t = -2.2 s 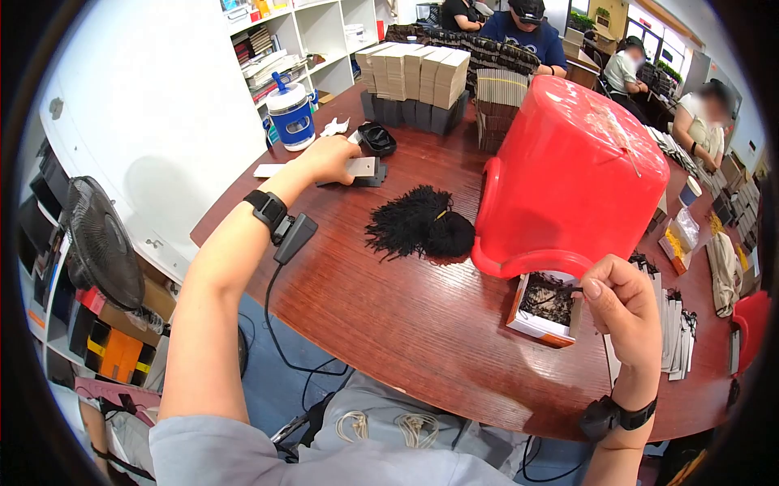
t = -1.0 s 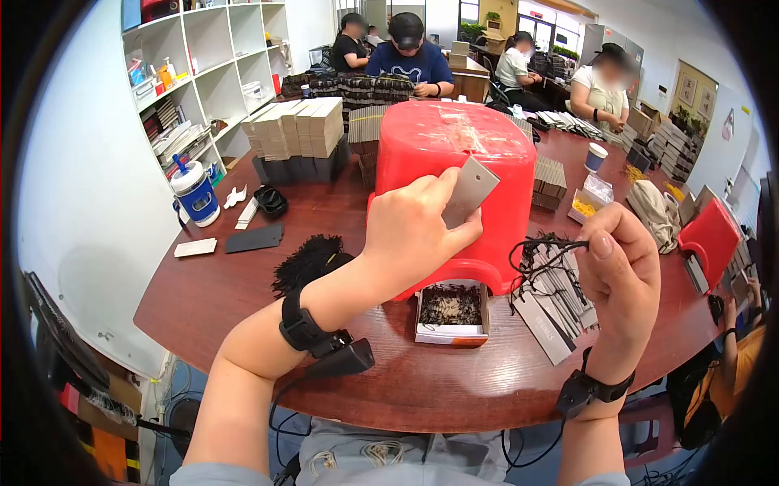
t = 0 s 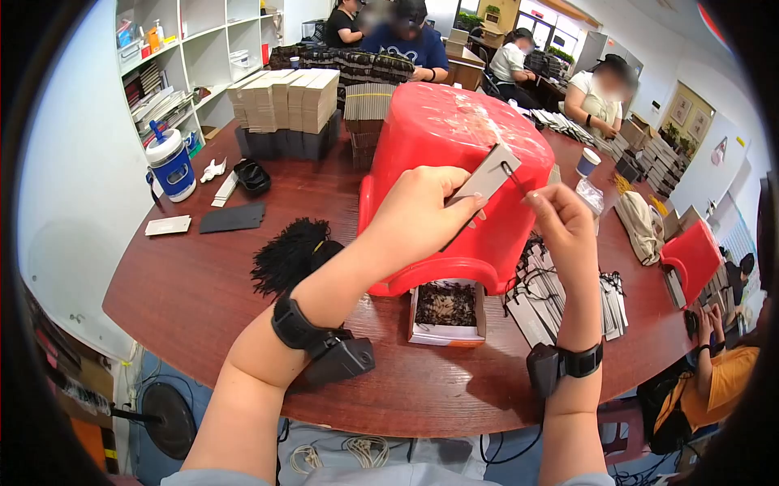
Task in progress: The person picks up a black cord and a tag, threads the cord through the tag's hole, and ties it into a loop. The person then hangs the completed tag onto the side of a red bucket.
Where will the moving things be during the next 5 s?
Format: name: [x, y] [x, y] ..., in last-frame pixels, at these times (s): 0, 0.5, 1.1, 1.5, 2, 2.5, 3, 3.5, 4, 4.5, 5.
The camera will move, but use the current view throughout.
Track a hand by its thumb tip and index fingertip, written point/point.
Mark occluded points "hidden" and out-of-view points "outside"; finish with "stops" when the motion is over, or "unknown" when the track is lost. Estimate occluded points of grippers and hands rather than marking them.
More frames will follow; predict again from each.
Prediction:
grey paper tag with black backing tag: [483, 182] [485, 208] [468, 213] [476, 253] [491, 270] [580, 273] [553, 324] [534, 319] stops
black cord: [516, 181] [525, 212] [583, 195] [516, 203] [577, 223] [599, 206] [524, 282] stops
left hand: [481, 203]/[481, 197] [467, 219]/[495, 196] [468, 222]/[486, 206] [515, 253]/[526, 229] [525, 281]/[530, 269] [538, 270]/[534, 251] [241, 223]/[241, 221] [324, 278]/[319, 265] [319, 279]/[313, 281] [317, 286]/[317, 280] [304, 286]/[305, 273]
right hand: [536, 194]/[531, 205] [546, 199]/[523, 195] [653, 189]/[649, 181] [555, 218]/[558, 191] [684, 197]/[677, 173] [580, 297]/[571, 292] [556, 353]/[568, 333] [532, 358]/[535, 345] [377, 330]/[376, 318] [321, 272]/[324, 283] [325, 274]/[330, 282]

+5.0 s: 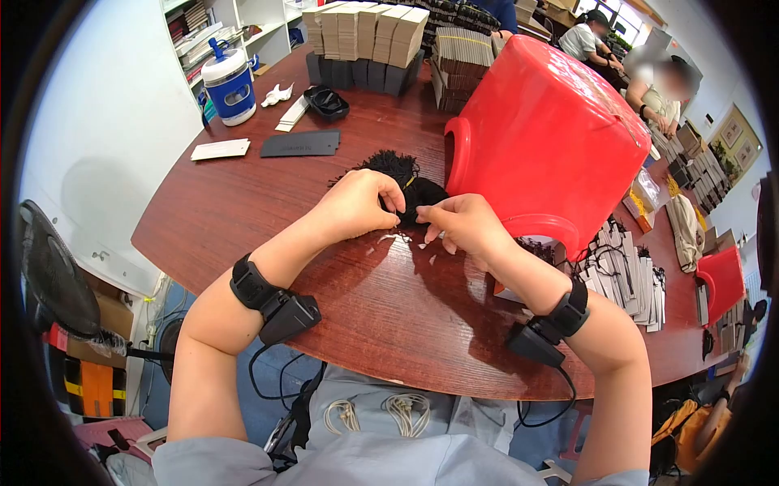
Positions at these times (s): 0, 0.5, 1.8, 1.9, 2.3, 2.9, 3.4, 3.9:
black cord: [410, 216] [409, 248] [548, 231] [549, 234] [576, 240] [560, 260] [540, 218] [558, 213]
left hand: [393, 222]/[396, 208] [408, 226]/[429, 199] [554, 184]/[568, 193] [556, 185]/[568, 195] [539, 217]/[533, 228] [569, 243]/[576, 260] [546, 164]/[558, 171] [557, 215]/[566, 224]
right hand: [423, 211]/[423, 222] [414, 233]/[423, 245] [552, 327]/[551, 332] [550, 324]/[549, 329] [630, 241]/[621, 252] [570, 296]/[566, 304] [552, 312]/[553, 318] [531, 287]/[533, 279]

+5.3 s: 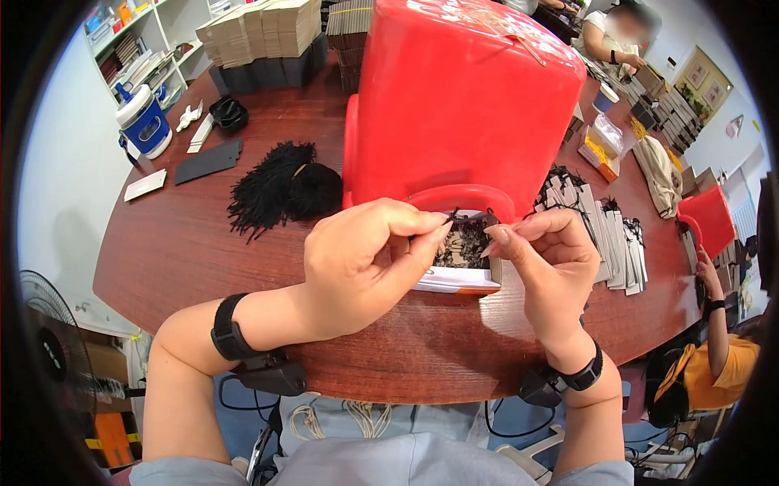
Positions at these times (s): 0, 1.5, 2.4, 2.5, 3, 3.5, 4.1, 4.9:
black cord: [460, 219] [466, 239] [480, 252] [487, 239] [480, 211] [485, 232] [484, 235] [456, 257]
left hand: [433, 233]/[429, 222] [440, 244]/[449, 236] [463, 259]/[469, 255] [457, 250]/[465, 246] [443, 219]/[452, 218] [450, 230]/[459, 229] [454, 242]/[462, 238] [441, 261]/[452, 265]
right hand: [503, 233]/[522, 229] [491, 255]/[509, 250] [492, 259]/[498, 243] [506, 246]/[511, 232] [508, 239]/[503, 217] [499, 253]/[495, 232] [506, 248]/[502, 235] [484, 251]/[484, 241]

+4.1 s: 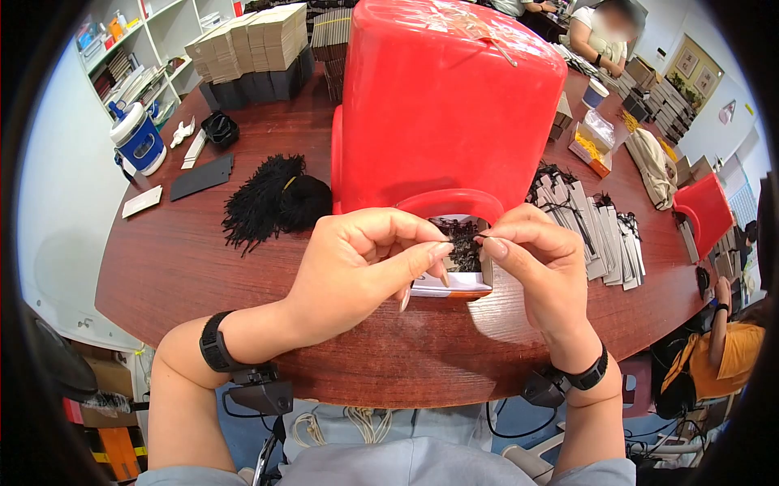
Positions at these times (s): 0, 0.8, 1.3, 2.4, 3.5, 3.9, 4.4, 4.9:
black cord: [465, 239] [440, 262] [433, 281] [438, 266] [441, 269] [441, 262] [436, 271] [442, 274]
left hand: [434, 248]/[443, 243] [424, 267]/[437, 270] [429, 293]/[446, 243] [440, 276]/[449, 269] [434, 282]/[441, 266] [434, 269]/[439, 254] [430, 275]/[436, 261] [445, 282]/[446, 271]
right hand: [488, 251]/[483, 238] [468, 255]/[466, 245] [464, 263]/[457, 256] [455, 273]/[465, 260] [456, 279]/[459, 257] [466, 276]/[468, 263] [456, 282]/[471, 245] [470, 281]/[472, 268]

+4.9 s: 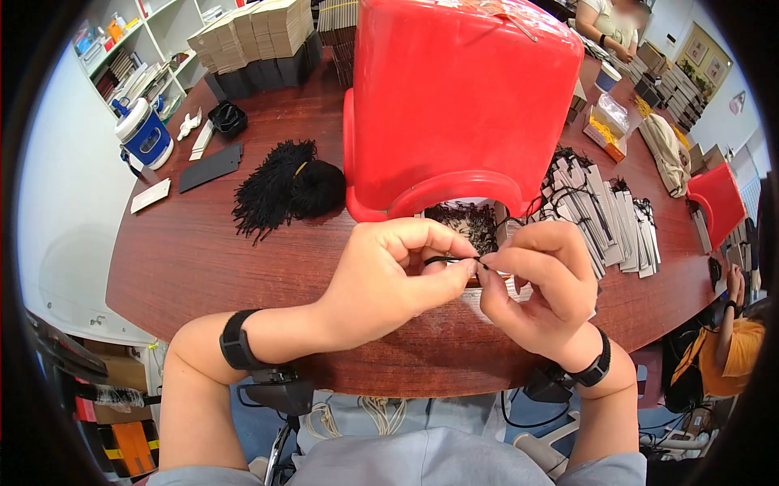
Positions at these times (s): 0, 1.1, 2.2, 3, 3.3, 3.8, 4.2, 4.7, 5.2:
black cord: [463, 259] [467, 244] [467, 252] [411, 219] [415, 221] [426, 220] [431, 213] [470, 189] [633, 129]
grey paper tag with black backing tag: [150, 194] [150, 194] [150, 194] [151, 195] [153, 195] [215, 169] [205, 165] [328, 236] [532, 48]
left hand: [466, 268]/[467, 255] [453, 250]/[462, 232] [463, 268]/[476, 246] [150, 196]/[155, 190] [155, 201]/[158, 186] [218, 177]/[222, 152] [209, 175]/[211, 152] [339, 238]/[338, 159] [497, 98]/[507, 16]
right hand: [491, 266]/[494, 253] [488, 254]/[476, 244] [484, 253]/[482, 180] [435, 237]/[455, 247] [440, 238]/[461, 249] [453, 238]/[471, 252] [455, 235]/[473, 246] [499, 213]/[505, 228] [664, 169]/[653, 185]

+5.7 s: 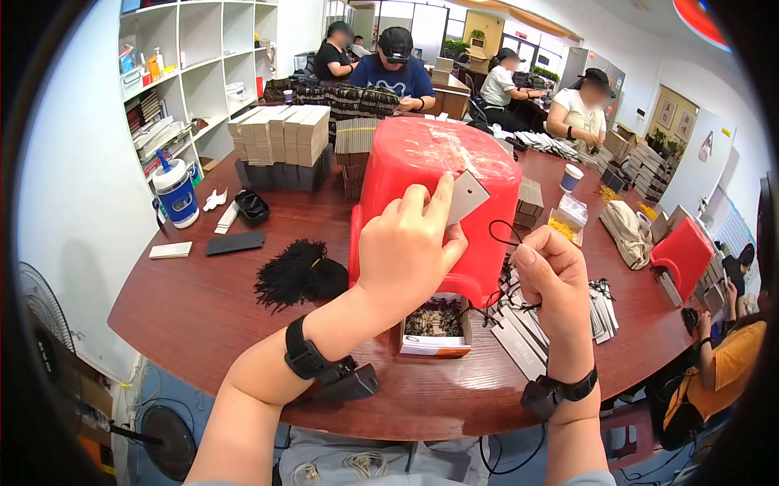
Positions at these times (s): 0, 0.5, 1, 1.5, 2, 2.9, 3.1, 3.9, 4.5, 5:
black cord: [504, 233] [483, 214] [485, 208] [485, 200] [479, 199] [487, 216] [480, 227] [497, 219] [520, 227] [541, 246]
grey paper tag with black backing tag: [463, 200] [450, 200] [442, 196] [447, 193] [446, 194] [445, 214] [434, 229] [413, 238] [433, 253] [479, 295]
left hand: [449, 228]/[446, 181] [454, 235]/[449, 185] [455, 237]/[449, 186] [457, 228]/[454, 180] [465, 216]/[448, 180] [448, 223]/[463, 207] [438, 239]/[453, 226] [424, 246]/[443, 233] [467, 270]/[476, 259] [498, 288]/[504, 282]
right hand: [524, 248]/[522, 260] [486, 235]/[492, 231] [488, 230]/[494, 230] [491, 222]/[496, 224] [484, 222]/[490, 222] [490, 234]/[483, 220] [475, 199]/[467, 194] [538, 173]/[524, 182] [547, 213]/[550, 191] [598, 210]/[593, 194]

